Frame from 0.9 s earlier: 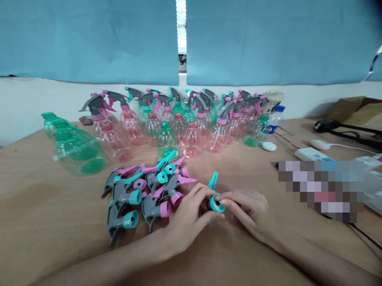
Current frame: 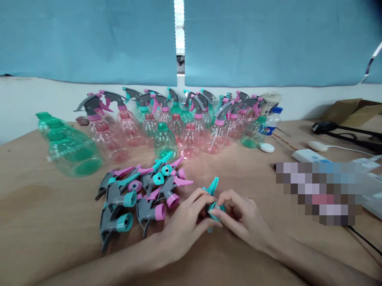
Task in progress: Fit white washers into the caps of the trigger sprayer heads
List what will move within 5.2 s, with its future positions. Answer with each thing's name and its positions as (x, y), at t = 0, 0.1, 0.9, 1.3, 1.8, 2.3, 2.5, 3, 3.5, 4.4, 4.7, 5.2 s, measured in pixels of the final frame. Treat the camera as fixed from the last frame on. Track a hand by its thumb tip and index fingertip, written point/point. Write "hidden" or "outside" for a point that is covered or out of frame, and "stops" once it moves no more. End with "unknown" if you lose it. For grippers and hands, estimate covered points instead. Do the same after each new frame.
grey and teal trigger sprayer head: (212, 205) (212, 205) (212, 203) (210, 202) (208, 198) stops
white washer: hidden hidden hidden hidden (214, 200) (222, 197) (225, 188) (212, 202) stops
left hand: (218, 219)/(221, 212) (219, 220)/(222, 213) (216, 212)/(218, 213) (218, 217)/(222, 215) (214, 210)/(216, 203) (212, 205)/(213, 199) (212, 208)/(213, 199) (214, 212)/(217, 201) (214, 212)/(220, 201) (210, 208)/(216, 195) (209, 207)/(215, 197) (207, 208)/(215, 197)
right hand: (213, 214)/(217, 212) (213, 213)/(217, 212) (209, 214)/(214, 215) (212, 215)/(225, 223) (217, 203)/(220, 203) (222, 194)/(229, 207) (227, 188)/(227, 197) (217, 202)/(214, 204) (219, 201)/(216, 202) (222, 206)/(216, 201) (220, 207)/(214, 202) (217, 207)/(213, 203)

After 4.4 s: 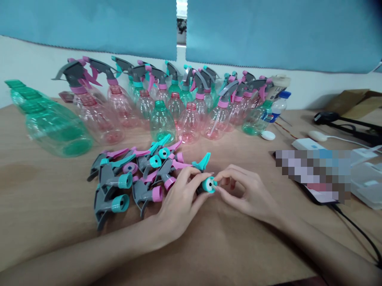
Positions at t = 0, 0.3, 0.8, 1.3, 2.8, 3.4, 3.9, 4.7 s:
grey and teal trigger sprayer head: (205, 182) (204, 182) (205, 183) (207, 184) (203, 180) (207, 179) (202, 168) (158, 157)
white washer: (211, 184) (209, 185) (210, 186) (211, 189) (208, 184) (209, 186) (197, 178) hidden
left hand: (208, 191)/(215, 179) (207, 190)/(214, 181) (204, 191)/(213, 181) (207, 194)/(215, 185) (205, 191)/(213, 180) (202, 194)/(210, 179) (181, 221)/(185, 187) (155, 270)/(167, 268)
right hand: (220, 189)/(214, 184) (218, 191)/(212, 185) (215, 190)/(211, 187) (219, 192)/(215, 190) (210, 188)/(209, 185) (205, 194)/(208, 175) (193, 185)/(191, 178) (145, 172)/(133, 161)

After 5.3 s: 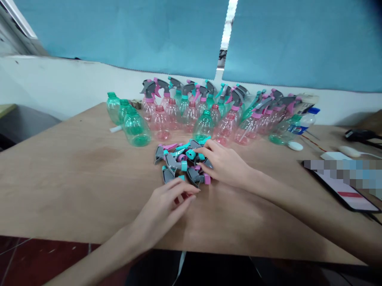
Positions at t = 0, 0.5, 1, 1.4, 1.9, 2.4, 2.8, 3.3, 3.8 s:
grey and teal trigger sprayer head: (198, 149) (208, 149) stops
grey and teal trigger sprayer head: (174, 164) (174, 164) (177, 164) (179, 155) (240, 176) (242, 170) (238, 166) (179, 147) (180, 146)
left hand: (191, 195)/(199, 196) (176, 179)/(180, 177) (183, 172)/(183, 162) (186, 162)/(179, 151) (253, 186)/(247, 177) (255, 176)/(257, 165) (253, 169)/(256, 158) (204, 156)/(207, 141) (217, 173)/(221, 170)
right hand: (200, 163)/(197, 154) (212, 173)/(208, 170) (200, 182)/(197, 171) (213, 176)/(211, 168) (256, 171)/(251, 166) (254, 163)/(251, 148) (261, 162)/(256, 153) (255, 166)/(248, 164) (253, 169)/(249, 171)

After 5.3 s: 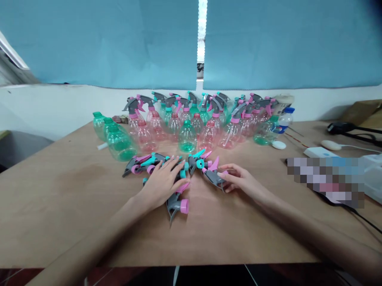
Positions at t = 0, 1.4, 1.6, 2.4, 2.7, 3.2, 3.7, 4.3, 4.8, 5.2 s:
grey and pink trigger sprayer head: (213, 176) (206, 168) (216, 168) (241, 181) (230, 184) (224, 180) (225, 183) (229, 184) stops
white washer: hidden hidden hidden hidden hidden (230, 179) (230, 182) (234, 183) (238, 187) (242, 189)
right hand: (219, 175)/(219, 171) (212, 161)/(209, 164) (223, 157)/(218, 163) (239, 184)/(241, 175) (230, 194)/(231, 180) (236, 185)/(236, 182) (233, 189)/(228, 181) (233, 192)/(233, 184) (233, 193)/(231, 189) (233, 195)/(241, 194)

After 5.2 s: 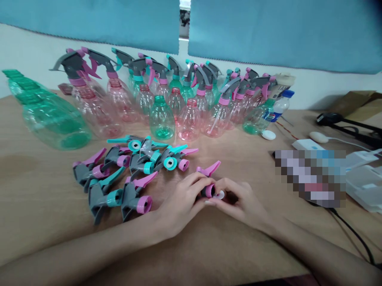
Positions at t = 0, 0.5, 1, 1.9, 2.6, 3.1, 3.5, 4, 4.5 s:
white washer: (220, 195) (221, 184) (228, 161) (216, 188) (213, 191) (213, 191) (213, 189) (213, 191) hidden
right hand: (208, 205)/(218, 201) (215, 186)/(218, 180) (230, 160)/(221, 161) (216, 188)/(218, 185) (221, 195)/(222, 193) (222, 197)/(219, 191) (220, 198)/(217, 191) (216, 197)/(213, 192) (215, 196)/(213, 192)

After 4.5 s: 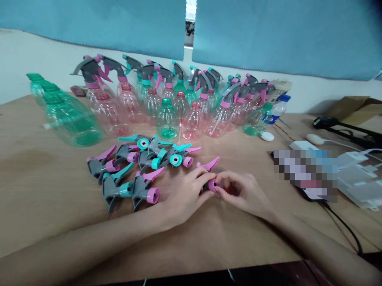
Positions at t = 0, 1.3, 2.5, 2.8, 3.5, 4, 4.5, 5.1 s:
grey and pink trigger sprayer head: (209, 184) (213, 180) (249, 147) (250, 146) (248, 153) (251, 153) stops
grey and pink trigger sprayer head: (186, 160) (186, 160) (186, 152) (195, 157) (205, 175) (207, 177) (204, 176) (203, 174)
left hand: (215, 191)/(218, 183) (219, 190)/(218, 172) (206, 185)/(206, 172) (208, 190)/(212, 184) (202, 185)/(216, 180) (211, 183)/(211, 175) (208, 183)/(211, 172) (207, 180)/(210, 170)
right hand: (218, 189)/(216, 185) (212, 192)/(211, 173) (228, 164)/(226, 160) (231, 160)/(228, 156) (234, 154)/(241, 152) (220, 171)/(220, 176) (207, 191)/(209, 179) (211, 184)/(206, 173)

